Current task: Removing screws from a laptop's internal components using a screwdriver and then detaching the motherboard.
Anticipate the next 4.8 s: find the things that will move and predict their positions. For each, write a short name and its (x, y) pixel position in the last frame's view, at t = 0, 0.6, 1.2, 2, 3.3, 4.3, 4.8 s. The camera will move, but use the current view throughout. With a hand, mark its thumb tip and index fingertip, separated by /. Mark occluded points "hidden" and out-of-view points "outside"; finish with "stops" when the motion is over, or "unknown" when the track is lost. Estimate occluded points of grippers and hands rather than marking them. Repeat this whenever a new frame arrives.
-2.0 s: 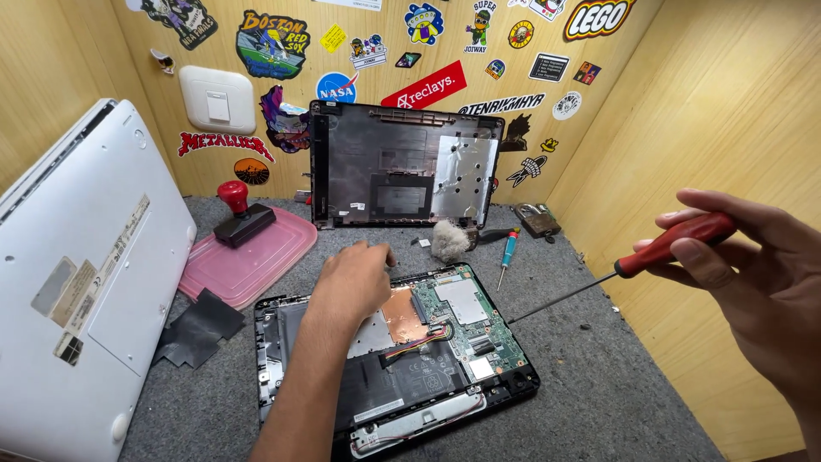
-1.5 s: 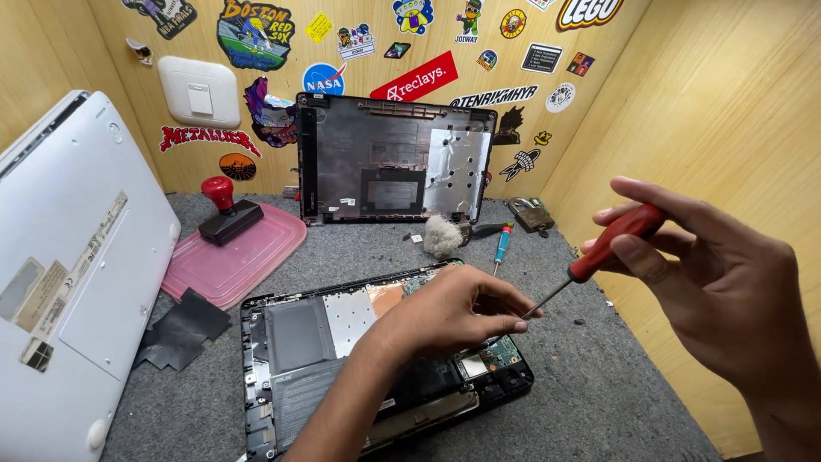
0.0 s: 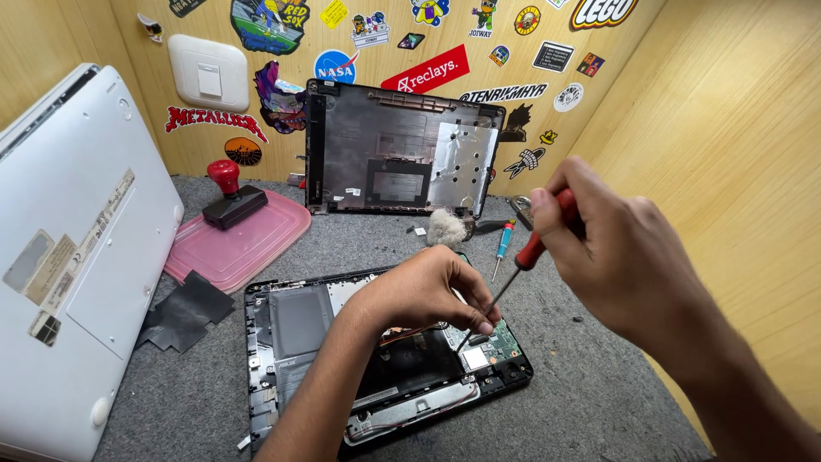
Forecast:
red-handled screwdriver: (525, 261) (524, 262) (531, 270) (535, 276) (520, 257) (557, 168) (545, 192)
left hand: (493, 336)/(498, 323) (529, 297)/(531, 284) (530, 299)/(530, 309) (529, 316)/(525, 305) (514, 313)/(503, 293) (418, 257)/(429, 253) (433, 271)/(438, 274)
right hand: (533, 199)/(548, 227) (530, 220)/(542, 227) (556, 223)/(520, 206) (574, 250)/(529, 228) (557, 200)/(537, 197) (645, 109)/(629, 96) (611, 142)/(601, 132)

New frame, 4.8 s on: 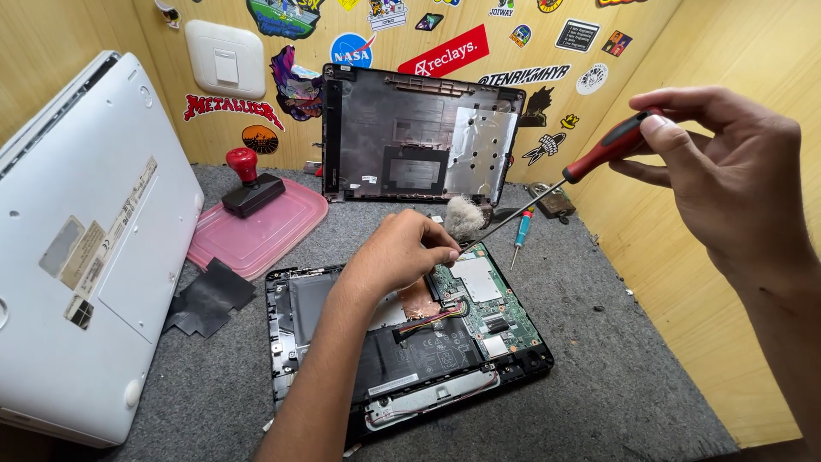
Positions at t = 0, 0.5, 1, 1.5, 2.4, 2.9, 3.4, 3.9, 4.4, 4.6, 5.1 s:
red-handled screwdriver: (573, 173) (567, 195) (550, 219) (551, 222) (558, 227) (553, 222) (544, 224) (569, 215) (576, 220) stops
multicolored battery cable with connector: (431, 320) (431, 320) (431, 320) (431, 320) (431, 320) (431, 320) (431, 320) (483, 308) (477, 314) (431, 308) (402, 312)
left hand: (454, 256)/(459, 260) (370, 245)/(398, 224) (369, 242)/(388, 229) (399, 246)/(393, 236) (401, 204)/(388, 219) (398, 207)/(397, 207) (479, 283)/(473, 253) (486, 336)/(469, 296) (478, 344)/(472, 291) (426, 289)/(429, 262) (376, 298)/(370, 292)
right hand: (646, 119)/(636, 109) (632, 151)/(625, 138) (608, 178)/(602, 161) (609, 183)/(604, 168) (620, 189)/(612, 171) (573, 205)/(584, 161) (553, 212)/(563, 142) (590, 181)/(613, 148) (598, 189)/(617, 162) (596, 193)/(614, 167) (598, 194)/(613, 171)

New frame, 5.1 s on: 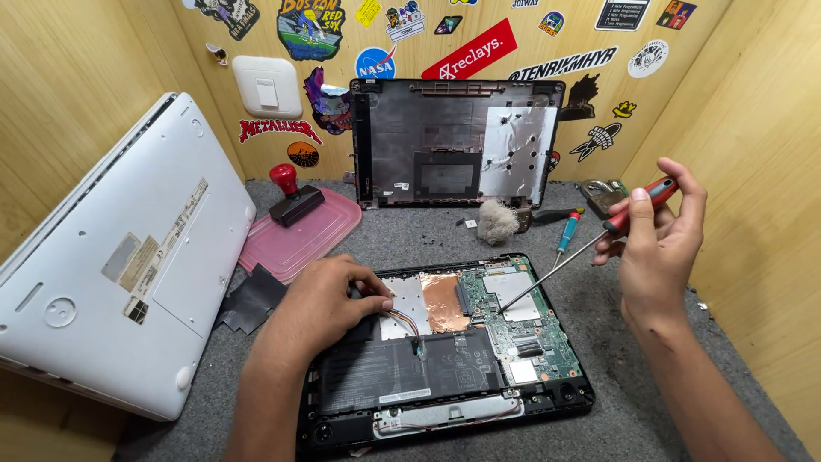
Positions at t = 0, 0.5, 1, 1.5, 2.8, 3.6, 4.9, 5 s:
red-handled screwdriver: (612, 227) (614, 226) (615, 225) (615, 226) (630, 224) (579, 214) (535, 196) (533, 197)
multicolored battery cable with connector: (405, 320) (416, 314) (405, 316) (401, 316) (428, 307) hidden hidden hidden
left hand: (392, 304)/(389, 298) (413, 287)/(398, 289) (383, 293)/(382, 275) (385, 283)/(379, 264) (397, 245)/(393, 246) (547, 262)/(557, 258) (515, 267)/(508, 264) (512, 269)/(505, 264)
right hand: (638, 192)/(658, 165) (640, 194)/(661, 165) (642, 190)/(661, 162) (642, 192)/(663, 163) (671, 188)/(716, 157) (593, 182)/(648, 124) (534, 191)/(528, 161) (530, 194)/(524, 161)

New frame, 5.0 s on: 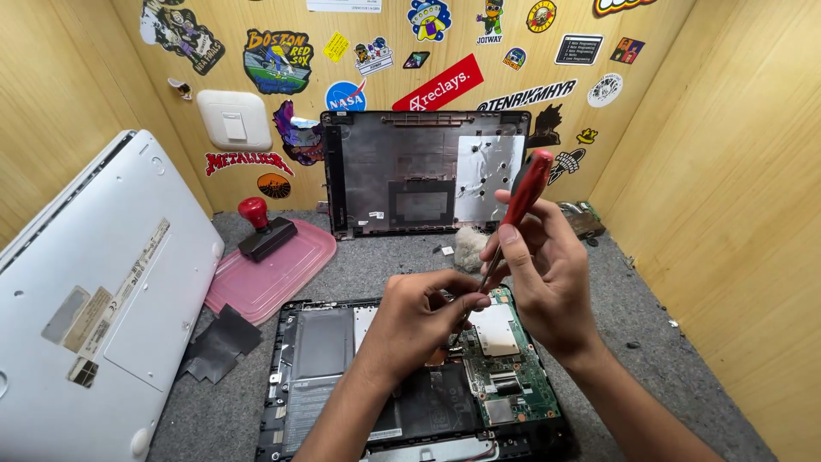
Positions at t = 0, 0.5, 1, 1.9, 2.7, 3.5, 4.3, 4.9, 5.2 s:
red-handled screwdriver: (507, 231) (494, 241) (490, 241) stops
left hand: (490, 303)/(483, 298) (486, 303)/(477, 303) (482, 299)/(474, 302) (480, 299)/(487, 298) (484, 302)/(489, 297) (481, 300)/(481, 299) (478, 290)/(484, 274) (477, 290)/(483, 285) (478, 289)/(482, 286)
right hand: (503, 230)/(496, 196) (493, 239)/(484, 199) (482, 248)/(481, 200) (472, 254)/(479, 199) (472, 253)/(479, 202) (465, 251)/(475, 203) (467, 245)/(480, 216) stops

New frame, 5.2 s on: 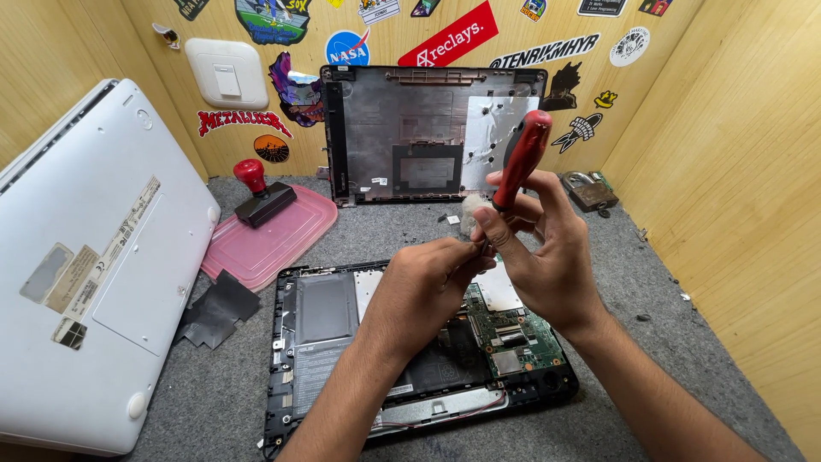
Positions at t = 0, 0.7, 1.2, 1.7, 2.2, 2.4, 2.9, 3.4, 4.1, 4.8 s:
red-handled screwdriver: (500, 208) (507, 196) (490, 203) (493, 212) (473, 202) (473, 198) (482, 205) (478, 205) (479, 214) (502, 198)
left hand: (487, 257)/(492, 253) (492, 269)/(490, 259) (479, 256)/(490, 243) (483, 262)/(490, 244) (476, 256)/(480, 240) (476, 257)/(481, 243) (480, 263)/(484, 246) (481, 246)/(485, 220) (483, 251)/(490, 241) (490, 247)/(499, 232)
right hand: (479, 209)/(490, 175) (466, 102)/(478, 167) (426, 150)/(442, 158) (503, 76)/(512, 149) (471, 62)/(494, 133) (462, 87)/(454, 153) (488, 134)/(506, 163) (474, 160)/(485, 161) (460, 103)/(495, 148) (528, 93)/(514, 122)

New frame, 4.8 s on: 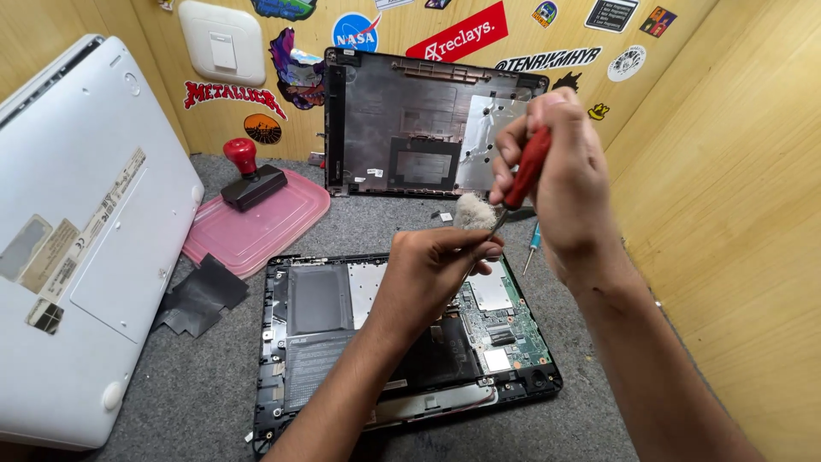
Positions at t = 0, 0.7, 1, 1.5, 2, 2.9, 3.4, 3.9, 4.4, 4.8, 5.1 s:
red-handled screwdriver: (512, 203) (491, 209) (493, 205) (505, 208) (517, 210) (527, 169) (512, 216) (503, 215) hidden hidden hidden
left hand: (492, 249)/(501, 235) (479, 259)/(494, 249) (484, 244)/(495, 254) (472, 263)/(456, 272) (486, 265)/(497, 270) (572, 139)/(553, 162) (596, 118)/(582, 158) (586, 115)/(582, 153) (589, 141)/(552, 146) (563, 127)/(560, 144) (510, 167)/(528, 160)
right hand: (552, 103)/(534, 130) (505, 78)/(529, 145) (521, 72)/(521, 145) (463, 88)/(465, 166) (485, 170)/(484, 182) (525, 136)/(543, 185) (554, 119)/(553, 151) (525, 121)/(504, 127) (486, 183)/(480, 176) (447, 178)/(443, 157) (454, 202)/(450, 169)

